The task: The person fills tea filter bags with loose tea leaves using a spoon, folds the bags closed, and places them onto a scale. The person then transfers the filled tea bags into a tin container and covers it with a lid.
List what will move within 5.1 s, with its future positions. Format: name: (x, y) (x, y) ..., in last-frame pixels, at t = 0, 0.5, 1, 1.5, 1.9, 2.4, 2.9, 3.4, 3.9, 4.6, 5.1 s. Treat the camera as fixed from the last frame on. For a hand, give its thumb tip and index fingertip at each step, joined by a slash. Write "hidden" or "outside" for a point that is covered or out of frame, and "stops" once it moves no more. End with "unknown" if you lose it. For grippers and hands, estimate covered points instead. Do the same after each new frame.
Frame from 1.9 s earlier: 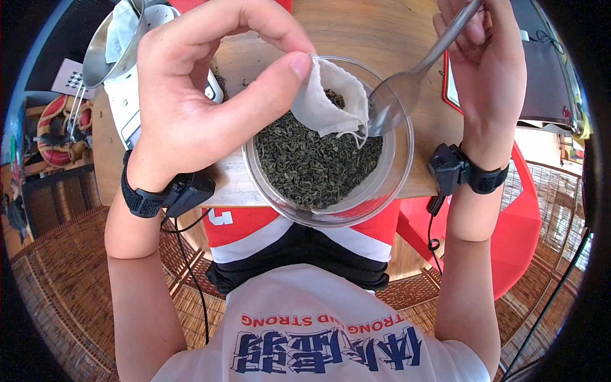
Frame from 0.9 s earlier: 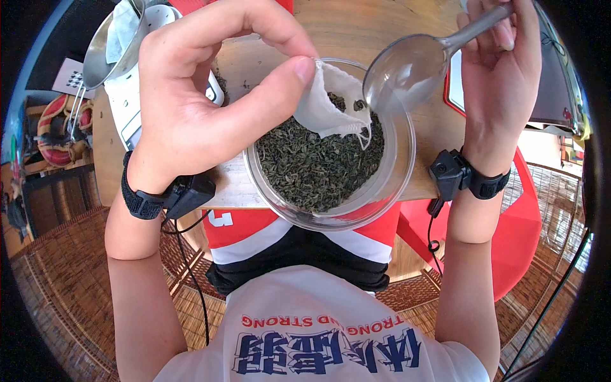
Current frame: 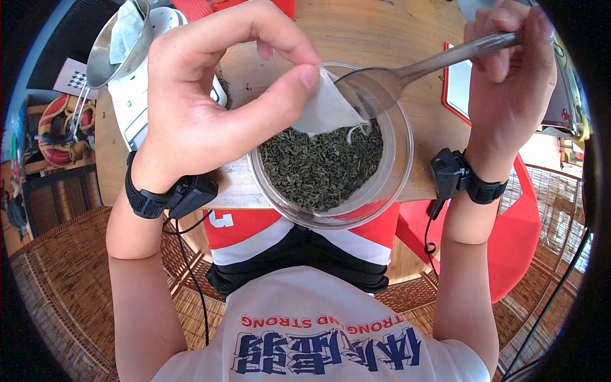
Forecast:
white drawstring tea filter bag: (327, 108) (320, 108) (327, 104) (324, 86) (325, 93) (327, 97) (332, 88) (333, 90) (352, 81) (316, 102) (323, 83)
metal spoon: (415, 72) (437, 49) (454, 68) (373, 91) (350, 107) stops
left hand: (295, 79)/(302, 69) (289, 83)/(293, 74) (298, 82)/(294, 79) (287, 65)/(288, 56) (287, 67)/(288, 59) (289, 69)/(290, 61) (288, 65)/(288, 60) (291, 67)/(292, 63) (295, 74)/(303, 45) (307, 92)/(307, 73) (304, 59)/(304, 53)

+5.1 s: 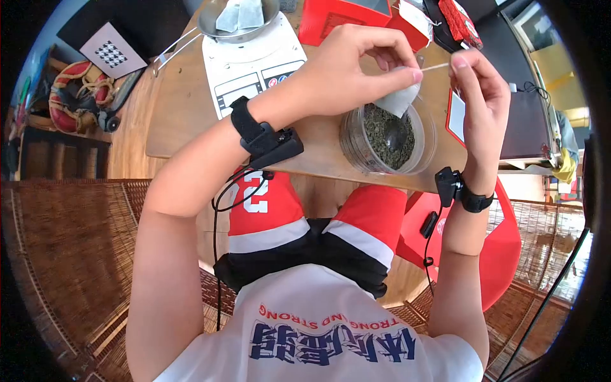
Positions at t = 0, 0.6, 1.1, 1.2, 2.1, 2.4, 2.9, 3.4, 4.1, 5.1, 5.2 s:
white drawstring tea filter bag: (399, 95) (371, 86) outside (241, 4) (240, 13) stops
white drawstring tea filter bag: hidden hidden hidden hidden (420, 18) (420, 18) (412, 18) (416, 14) (430, 26) (408, 71) (408, 70)
left hand: (414, 79)/(409, 77) (392, 58)/(392, 53) outside outside (407, 98)/(400, 94) (401, 93)/(397, 94) (404, 91)/(394, 95) (401, 89)/(395, 93) (403, 80)/(399, 83) (402, 69)/(403, 61) (400, 68)/(400, 59)
right hand: (455, 60)/(447, 67) (473, 53)/(462, 62) (465, 48)/(453, 62) (464, 47)/(453, 63) (441, 51)/(436, 51) (436, 21)/(435, 15) (410, 17)/(409, 5) (427, 9)/(428, 6) (450, 15)/(445, 3) (430, 72)/(437, 53) (433, 70)/(439, 53)

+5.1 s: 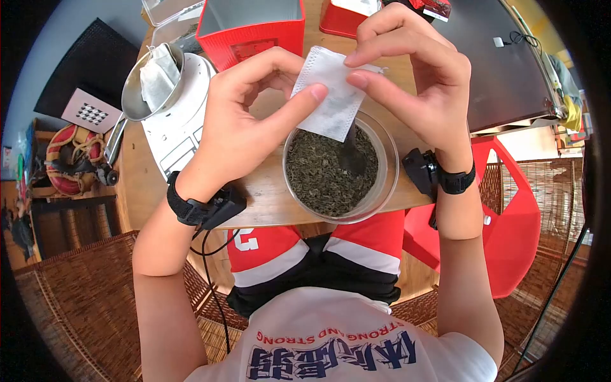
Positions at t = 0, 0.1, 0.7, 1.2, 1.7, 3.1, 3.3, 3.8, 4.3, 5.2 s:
white drawstring tea filter bag: (329, 94) (329, 92) (324, 96) (318, 96) (318, 122) (334, 89) (339, 77) (281, 73) (291, 85) (301, 116)
left hand: (321, 94)/(321, 81) (318, 93)/(316, 79) (318, 94)/(317, 83) (315, 96)/(315, 87) (322, 106)/(330, 70) (292, 99)/(342, 104) (280, 88)/(341, 106) (229, 44)/(316, 72) (246, 57)/(319, 97) (305, 83)/(335, 69)
right hand: (359, 84)/(357, 56) (359, 84)/(358, 57) (345, 95)/(360, 76) (338, 97)/(347, 75) (348, 105)/(338, 85) (343, 42)/(328, 25) (334, 74)/(316, 55) (338, 61)/(312, 76) (339, 71)/(326, 63) (338, 81)/(326, 79)

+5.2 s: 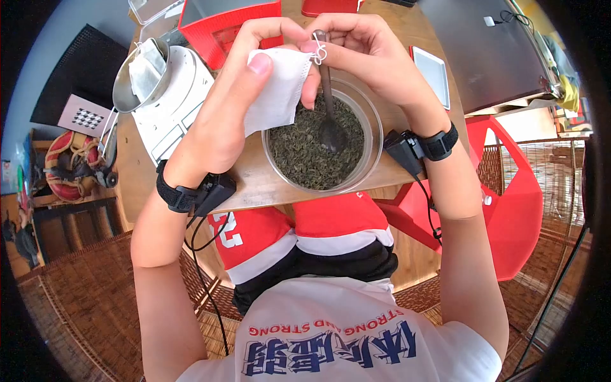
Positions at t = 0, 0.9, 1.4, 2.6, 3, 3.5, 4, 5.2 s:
white drawstring tea filter bag: (278, 90) (284, 85) (281, 91) (321, 129) stops
left hand: (268, 48)/(306, 39) (273, 48)/(310, 40) (302, 89)/(307, 60) unknown
right hand: (311, 51)/(300, 52) (324, 29)/(314, 33) (314, 55)/(303, 45) unknown

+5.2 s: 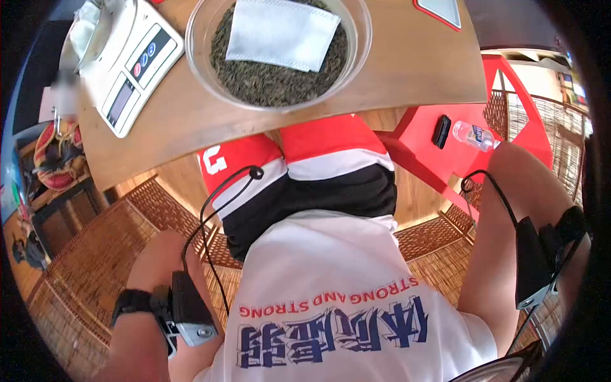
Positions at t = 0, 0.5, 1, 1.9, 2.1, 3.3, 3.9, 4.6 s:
white drawstring tea filter bag: (282, 33) (282, 33) (282, 33) (282, 33) (282, 33) (282, 33) (282, 33) (302, 44)

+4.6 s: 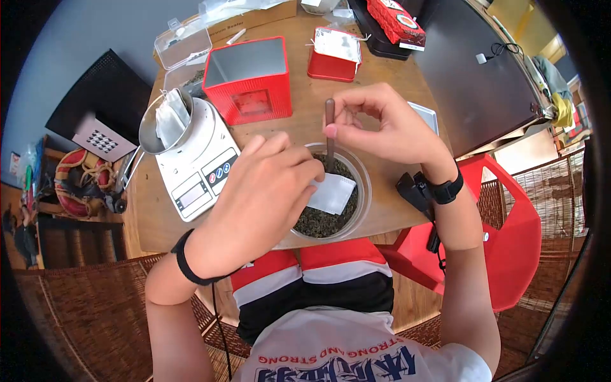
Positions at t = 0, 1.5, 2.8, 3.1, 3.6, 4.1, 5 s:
white drawstring tea filter bag: (330, 193) (324, 153) (318, 144) (329, 141) (312, 136) (316, 135) (316, 139)
left hand: (308, 189)/(311, 182) (328, 185)/(330, 133) (323, 165)/(322, 123) (320, 162)/(312, 123) (314, 152)/(306, 116) (318, 153)/(310, 114) (319, 157)/(313, 113)
right hand: (329, 134)/(342, 135) (341, 149)/(349, 147) (335, 141)/(335, 143) (341, 139)/(336, 137) (345, 140)/(337, 129) (335, 143)/(339, 131) (335, 144)/(330, 125)

